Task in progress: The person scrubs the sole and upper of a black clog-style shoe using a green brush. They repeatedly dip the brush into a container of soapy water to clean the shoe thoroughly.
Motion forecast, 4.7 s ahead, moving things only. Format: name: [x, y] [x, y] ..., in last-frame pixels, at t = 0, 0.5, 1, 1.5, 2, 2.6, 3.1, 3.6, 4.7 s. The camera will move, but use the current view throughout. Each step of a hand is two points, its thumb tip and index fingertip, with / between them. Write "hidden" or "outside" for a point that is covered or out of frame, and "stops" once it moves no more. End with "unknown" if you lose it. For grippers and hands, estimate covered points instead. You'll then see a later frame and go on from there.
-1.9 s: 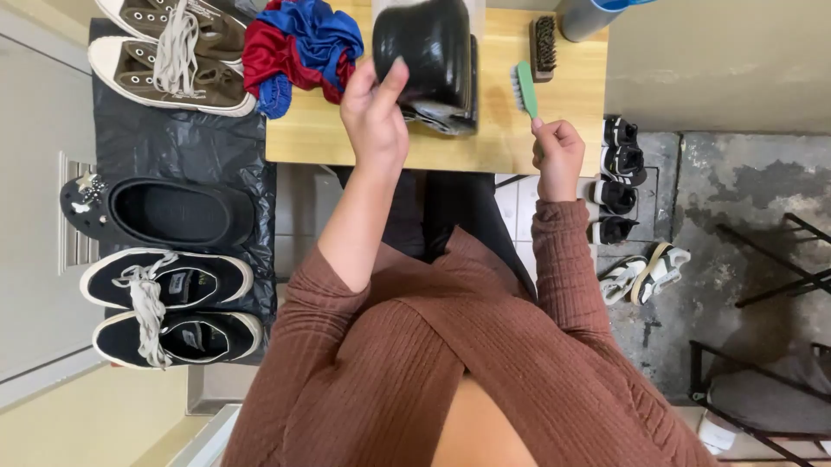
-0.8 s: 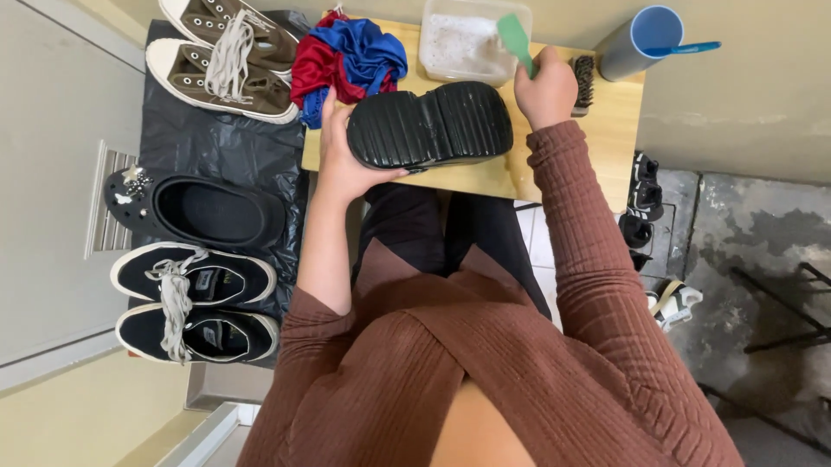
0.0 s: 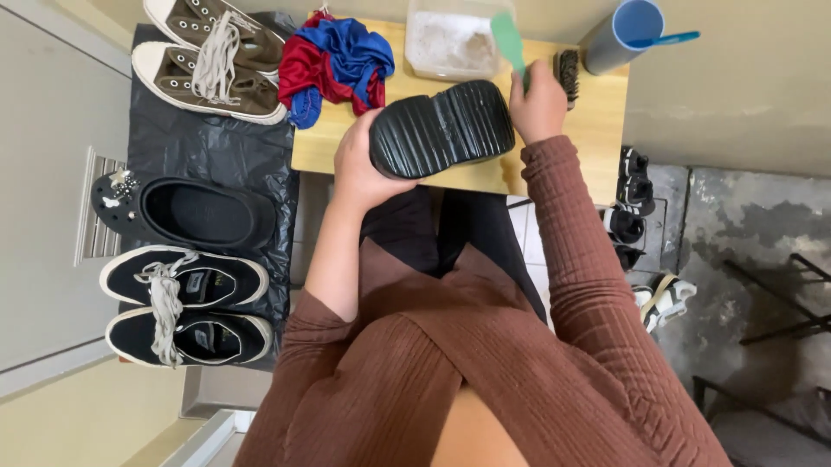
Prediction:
green scrub brush: [513, 51] [483, 84] [429, 136] [415, 147] [448, 145] [440, 169] [418, 143] [428, 150] [438, 124]
left hand: [415, 172]/[388, 112] [426, 169]/[384, 103] [427, 180]/[395, 110] [430, 177]/[403, 105] [428, 170]/[396, 106] [424, 172]/[389, 111] [426, 177]/[399, 117] [426, 174]/[399, 107] [429, 177]/[411, 111]
right hand: [516, 72]/[528, 83] [491, 112]/[497, 92] [444, 163]/[440, 171] [426, 178]/[427, 187] [463, 179]/[467, 200] [455, 201]/[456, 213] [432, 180]/[433, 189] [444, 177]/[446, 206] [455, 149]/[461, 172]

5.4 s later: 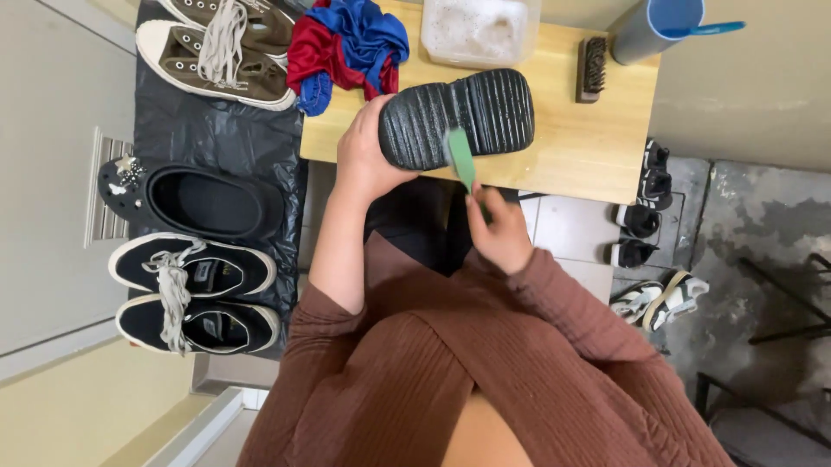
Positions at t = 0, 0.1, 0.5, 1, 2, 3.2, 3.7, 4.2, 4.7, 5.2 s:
black clog shoe: [456, 118] [456, 117] [456, 114] [459, 119] [451, 130] [465, 139] stops
green scrub brush: [462, 163] [464, 161] [469, 155] [474, 155] [531, 43] [501, 117] [535, 120] [529, 144] [528, 153] [539, 141]
left hand: [419, 170]/[396, 96] [417, 171]/[394, 97] [421, 166]/[392, 98] [420, 171]/[396, 98] [417, 172]/[391, 105] [428, 192]/[414, 114] [430, 191]/[418, 113] [432, 192]/[416, 116] [440, 183]/[420, 114] [442, 178]/[418, 116]
right hand: [470, 202]/[472, 205] [472, 197]/[475, 200] [476, 187]/[476, 195] [488, 188]/[491, 195] [537, 64]/[539, 60] [501, 153]/[502, 159] [540, 143]/[538, 153] [539, 171]/[538, 184] [536, 183]/[541, 204] [542, 166]/[544, 180]

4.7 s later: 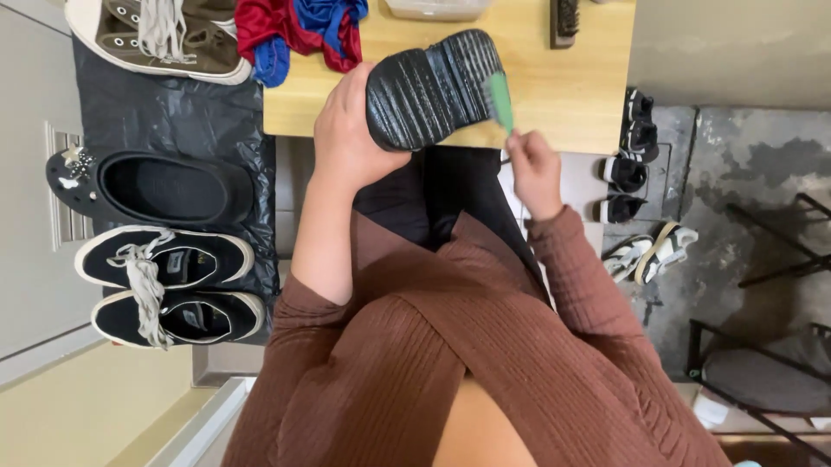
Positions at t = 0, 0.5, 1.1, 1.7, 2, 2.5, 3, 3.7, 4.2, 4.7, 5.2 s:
black clog shoe: [436, 90] [431, 87] [426, 86] [424, 96] [425, 99] [427, 101] [426, 91] stops
green scrub brush: [501, 108] [511, 93] [512, 93] [499, 80] [498, 69] [485, 86] [491, 104] [457, 119] [468, 114] [509, 55] [508, 116]
left hand: [406, 144]/[375, 67] [408, 138]/[374, 71] [402, 149]/[361, 63] [391, 157]/[362, 75] [391, 155]/[370, 78] [391, 154]/[374, 78] [390, 153]/[362, 61] [397, 152]/[359, 62] [390, 154]/[357, 63] [388, 155]/[363, 70] [381, 153]/[347, 69]
right hand: [512, 139]/[518, 161] [517, 120]/[520, 135] [518, 121]/[516, 133] [508, 109]/[511, 123] [505, 96]/[505, 109] [486, 117]/[488, 128] [492, 139]/[491, 147] [474, 154]/[473, 147] [482, 146]/[489, 157] [514, 81]/[513, 89] [509, 147]/[507, 160]

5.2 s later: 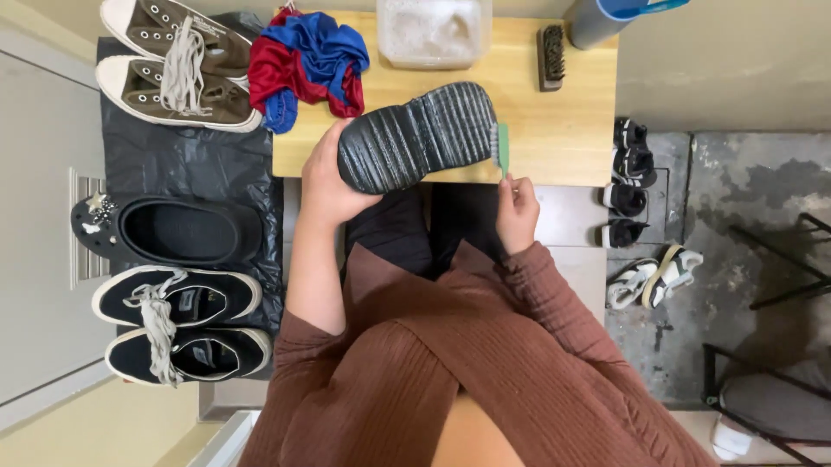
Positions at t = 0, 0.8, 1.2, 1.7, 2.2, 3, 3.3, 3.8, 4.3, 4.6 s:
green scrub brush: [503, 153] [480, 140] [509, 129] [460, 134] [453, 138] [502, 114] [502, 117] [462, 136] [454, 139] [439, 145]
left hand: [382, 192]/[349, 119] [405, 188]/[351, 121] [403, 176]/[341, 144] [401, 165]/[339, 147] [392, 163]/[336, 151] [386, 171]/[329, 134] [388, 178]/[333, 135] [384, 169]/[330, 133] [381, 166]/[331, 138] [379, 164]/[330, 140]
right hand: [505, 181]/[503, 193] [485, 173]/[485, 187] [507, 154]/[508, 162] [470, 169]/[476, 186] [462, 176]/[470, 194] [501, 146]/[499, 156] [499, 149]/[497, 161] [471, 171]/[476, 188] [459, 177]/[464, 189] [452, 181]/[458, 195]

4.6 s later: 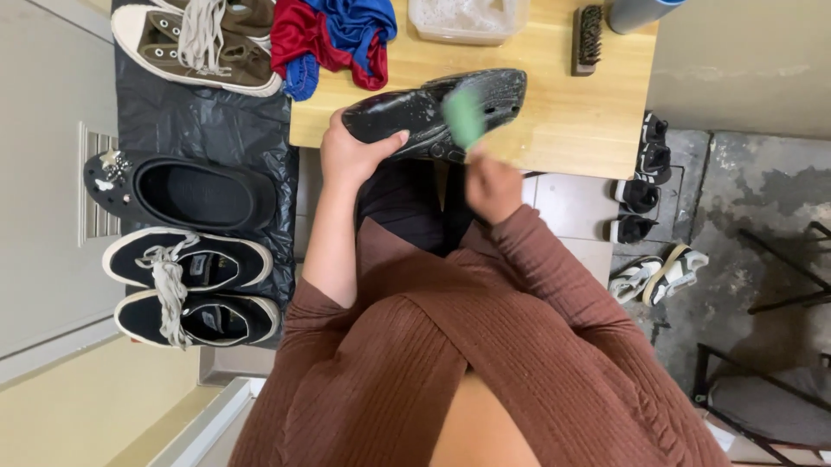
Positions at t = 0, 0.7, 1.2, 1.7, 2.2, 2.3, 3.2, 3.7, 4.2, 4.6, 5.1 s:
black clog shoe: [434, 114] [437, 116] [443, 118] [450, 124] [449, 128] [447, 127] [462, 131] [456, 104] [471, 100] stops
green scrub brush: [465, 123] [484, 109] [498, 116] [540, 109] [510, 121] [537, 116] [553, 99] [512, 102] [455, 137] [481, 120] [456, 147]
left hand: [403, 138]/[354, 110] [408, 140]/[357, 110] [418, 157]/[370, 96] [406, 181]/[383, 103] [408, 179]/[383, 110] [409, 180]/[383, 109] [407, 160]/[432, 136] [415, 150]/[437, 145] [414, 142]/[437, 142] [409, 143]/[431, 142] [410, 141]/[430, 142]
right hand: [475, 162]/[480, 177] [493, 146]/[497, 161] [499, 154]/[500, 166] [541, 133]/[537, 144] [519, 148]/[519, 159] [538, 142]/[535, 154] [554, 128]/[551, 137] [529, 136]/[530, 145] [465, 179]/[470, 190] [499, 159]/[503, 169] [474, 187]/[472, 189]

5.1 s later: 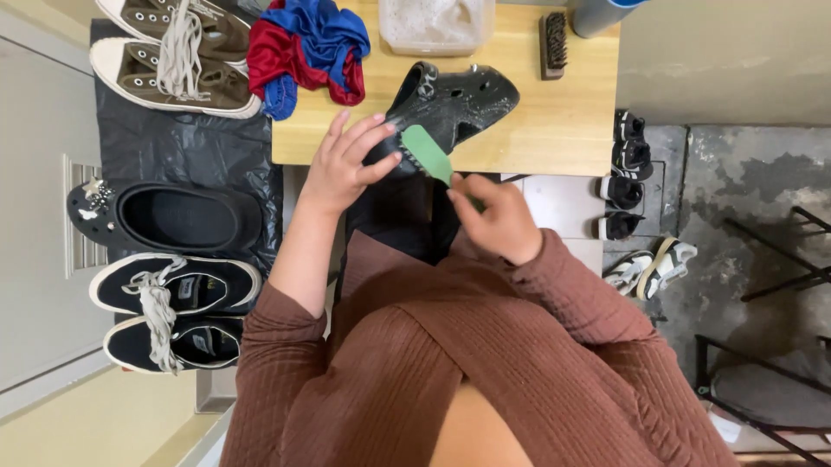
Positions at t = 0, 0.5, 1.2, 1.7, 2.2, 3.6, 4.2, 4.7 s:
black clog shoe: [441, 114] [431, 118] [403, 106] [408, 105] [407, 119] stops
green scrub brush: [432, 158] [478, 119] [492, 107] [462, 124] [496, 112] [443, 120] [412, 125] [491, 97]
left hand: [388, 156]/[407, 156] [384, 162]/[409, 161] [329, 156]/[337, 92] [383, 125]/[322, 112] [386, 145]/[315, 120] stops
right hand: [453, 196]/[451, 198] [497, 155]/[499, 161] [502, 136]/[511, 153] [471, 154]/[480, 163] [504, 144]/[502, 149] [446, 156]/[451, 151] [418, 167]/[424, 164] [495, 130]/[494, 133]

